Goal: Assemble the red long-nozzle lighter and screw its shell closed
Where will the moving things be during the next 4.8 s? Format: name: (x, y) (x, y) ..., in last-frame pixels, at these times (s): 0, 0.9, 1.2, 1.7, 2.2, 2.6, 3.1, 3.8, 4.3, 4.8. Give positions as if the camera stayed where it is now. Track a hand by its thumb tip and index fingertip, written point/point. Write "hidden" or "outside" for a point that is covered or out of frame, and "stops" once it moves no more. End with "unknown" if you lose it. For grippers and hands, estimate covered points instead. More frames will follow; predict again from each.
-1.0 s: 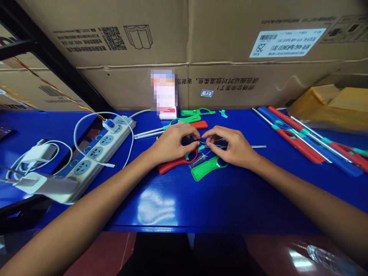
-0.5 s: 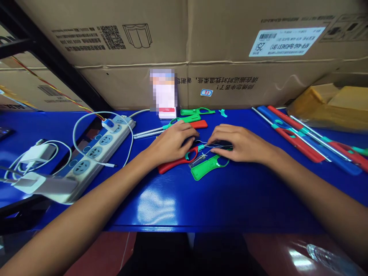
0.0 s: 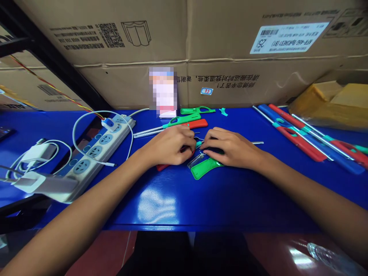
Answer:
left hand: (190, 149)/(192, 156) (197, 153)/(200, 158) (202, 155)/(203, 157) (197, 144)/(197, 145) (203, 141)/(199, 133) (207, 146)/(199, 138) (207, 144)/(203, 143) (190, 140)/(191, 138) (186, 144)/(188, 145) (194, 147)/(189, 147)
right hand: (205, 151)/(202, 151) (209, 155)/(208, 158) (211, 155)/(210, 159) (210, 152)/(208, 155) (209, 141)/(203, 139) (206, 145)/(203, 145) (208, 143)/(207, 144) (205, 148)/(201, 143) (213, 140)/(207, 143) (211, 142)/(207, 141)

